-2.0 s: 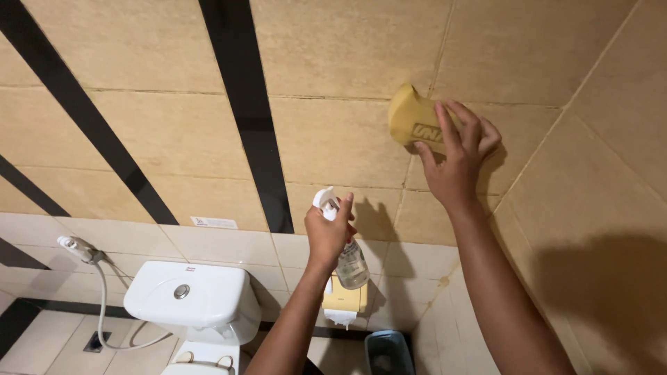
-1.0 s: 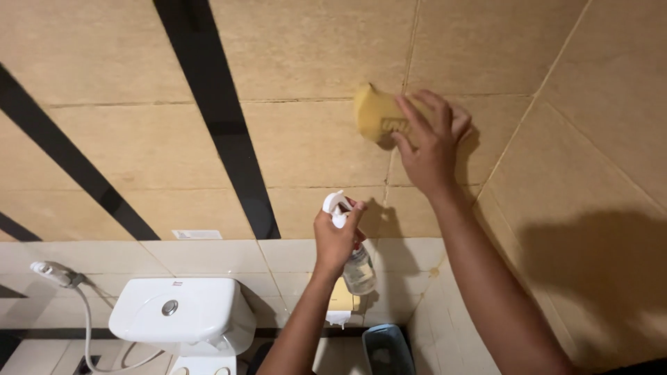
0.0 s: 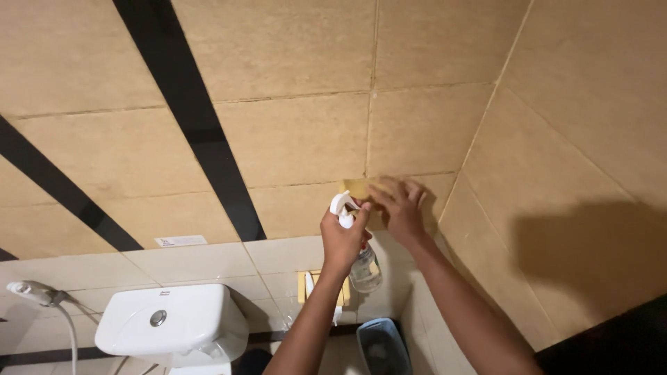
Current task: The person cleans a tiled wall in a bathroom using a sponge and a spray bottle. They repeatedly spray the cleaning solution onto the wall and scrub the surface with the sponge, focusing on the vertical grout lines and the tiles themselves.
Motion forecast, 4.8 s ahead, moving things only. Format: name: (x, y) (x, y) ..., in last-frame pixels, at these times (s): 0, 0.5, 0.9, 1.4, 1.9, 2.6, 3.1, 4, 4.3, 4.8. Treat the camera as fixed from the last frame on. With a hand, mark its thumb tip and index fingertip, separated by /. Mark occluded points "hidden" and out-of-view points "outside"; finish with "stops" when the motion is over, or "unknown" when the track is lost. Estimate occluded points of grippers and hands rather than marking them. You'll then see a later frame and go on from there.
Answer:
yellow sponge: (367, 192) (385, 102) (360, 170) (371, 139) (387, 81) (370, 181) (389, 107) (377, 181) (376, 179) (418, 78)
clear spray bottle with white trigger: (362, 260) (363, 262) (364, 263) (360, 261) (360, 263) (362, 265) (368, 268) (379, 259) (388, 245) (386, 245)
left hand: (369, 204)/(361, 206) (372, 204)/(365, 213) (373, 207)/(363, 211) (365, 206)/(358, 209) (369, 206)/(359, 218) (370, 209)/(362, 211) (382, 214)/(371, 224) (391, 205)/(380, 205) (396, 188)/(386, 195) (393, 188)/(383, 192)
right hand: (381, 206)/(368, 187) (389, 124)/(392, 84) (373, 189)/(367, 176) (382, 151)/(380, 130) (390, 106)/(403, 63) (383, 194)/(377, 170) (395, 130)/(398, 92) (391, 192)/(382, 168) (378, 197)/(380, 176) (418, 105)/(436, 65)

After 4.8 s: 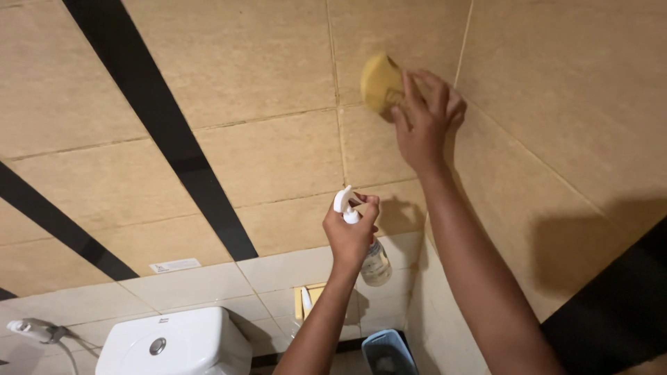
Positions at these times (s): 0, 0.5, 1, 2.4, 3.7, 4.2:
yellow sponge: (388, 87) (372, 137) (360, 175) (388, 102) (388, 136) (370, 183)
left hand: (375, 197)/(365, 202) (381, 191)/(372, 193) (383, 189)/(372, 193) (392, 194)/(383, 194) (387, 203)/(381, 205) (378, 208)/(371, 207)
right hand: (392, 113)/(403, 73) (376, 218)/(370, 200) (374, 194)/(374, 172) (401, 123)/(405, 94) (404, 150)/(400, 130) (379, 201)/(379, 178)

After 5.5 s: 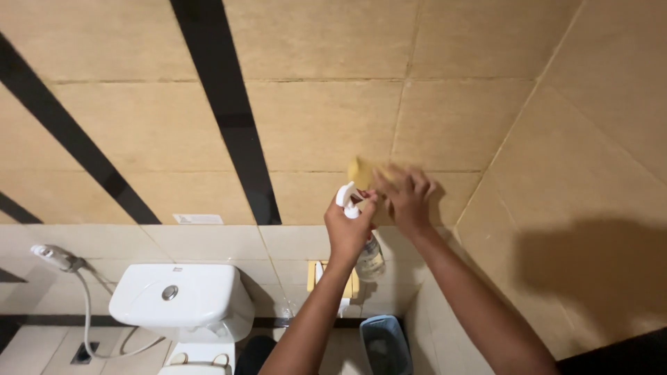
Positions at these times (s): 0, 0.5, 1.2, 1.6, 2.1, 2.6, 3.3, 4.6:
yellow sponge: (371, 174) (385, 212) (395, 218) (416, 205) (414, 193) (375, 246) (357, 192) (324, 201)
clear spray bottle with white trigger: (368, 249) (373, 287) (378, 299) (385, 304) (385, 311) (364, 302) (346, 301) (326, 279)
left hand: (373, 195)/(366, 193) (384, 236)/(375, 235) (387, 248)/(378, 243) (394, 255)/(386, 250) (395, 260)/(389, 256) (368, 251)/(359, 249) (344, 251)/(341, 252) (319, 230)/(317, 232)
right hand: (386, 193)/(375, 173) (401, 231)/(390, 209) (405, 228)/(399, 213) (433, 216)/(425, 199) (424, 211)/(426, 191) (388, 255)/(377, 242) (371, 204)/(362, 190) (345, 214)/(324, 197)

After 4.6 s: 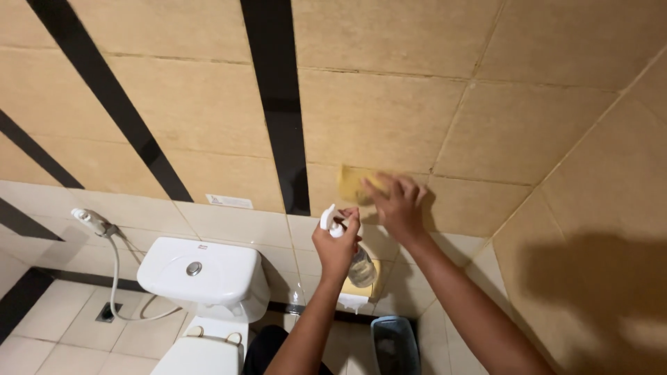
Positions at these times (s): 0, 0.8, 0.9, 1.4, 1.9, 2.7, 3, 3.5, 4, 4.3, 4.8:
yellow sponge: (363, 184) (385, 103) (385, 100) (368, 205) (377, 71) (333, 197) (296, 109) (282, 136) (297, 166) (292, 54) (299, 203)
clear spray bottle with white trigger: (357, 260) (353, 243) (351, 243) (349, 235) (350, 231) (317, 232) (310, 231) (301, 232) (300, 239) (302, 247) (291, 248)
left hand: (356, 212)/(353, 214) (354, 191)/(351, 191) (354, 189)/(351, 191) (344, 187)/(338, 189) (344, 179)/(337, 179) (303, 178)/(304, 182) (297, 179)/(298, 185) (288, 181)/(289, 181) (286, 188)/(285, 189) (288, 198)/(290, 209) (277, 199)/(274, 206)
right hand: (381, 200)/(363, 181) (401, 125)/(395, 93) (401, 122)/(394, 90) (376, 218)/(365, 210) (395, 94)/(392, 60) (342, 201)/(333, 191) (326, 125)/(306, 102) (307, 146)/(286, 126) (318, 172)/(302, 158) (310, 82)/(297, 44) (309, 214)/(295, 201)

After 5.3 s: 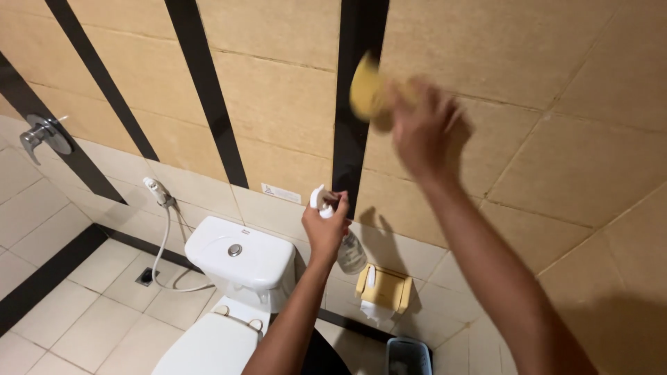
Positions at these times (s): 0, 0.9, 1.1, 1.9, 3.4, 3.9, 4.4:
yellow sponge: (377, 94) (357, 188) (372, 114) (399, 186) (491, 172) (494, 168) (530, 127)
clear spray bottle with white trigger: (346, 247) (345, 216) (354, 219) (378, 223) (453, 235) (465, 244) (447, 244)
left hand: (345, 195)/(342, 199) (339, 157)/(337, 158) (352, 160)/(349, 162) (382, 163)/(378, 168) (478, 177)/(472, 175) (487, 185)/(476, 180) (464, 188)/(456, 180)
right hand: (403, 117)/(389, 83) (356, 192)/(367, 183) (401, 129)/(391, 104) (418, 206)/(408, 188) (506, 194)/(504, 171) (498, 194)/(510, 165) (536, 151)/(554, 124)

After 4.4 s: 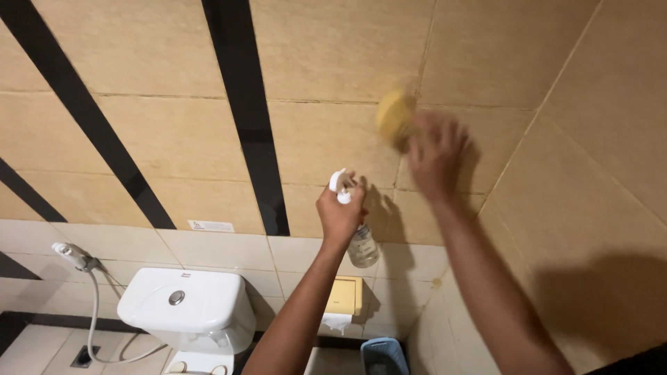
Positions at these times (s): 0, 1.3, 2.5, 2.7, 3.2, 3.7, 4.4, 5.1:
yellow sponge: (400, 120) (436, 77) (315, 88) (292, 78) (280, 210) (250, 67) (284, 224) (273, 224)
clear spray bottle with white trigger: (360, 239) (373, 232) (279, 231) (268, 231) (253, 229) (242, 234) (258, 267) (263, 284)
left hand: (361, 184)/(354, 178) (374, 172)/(376, 175) (268, 173)/(265, 185) (254, 175)/(250, 187) (234, 174)/(235, 187) (220, 182)/(223, 191) (247, 213)/(246, 223) (256, 234)/(251, 242)
right hand: (412, 139)/(416, 114) (451, 101)/(457, 69) (325, 117)/(322, 75) (306, 108)/(305, 68) (295, 215)/(274, 204) (276, 101)/(262, 65) (307, 229)/(292, 221) (293, 232)/(275, 222)

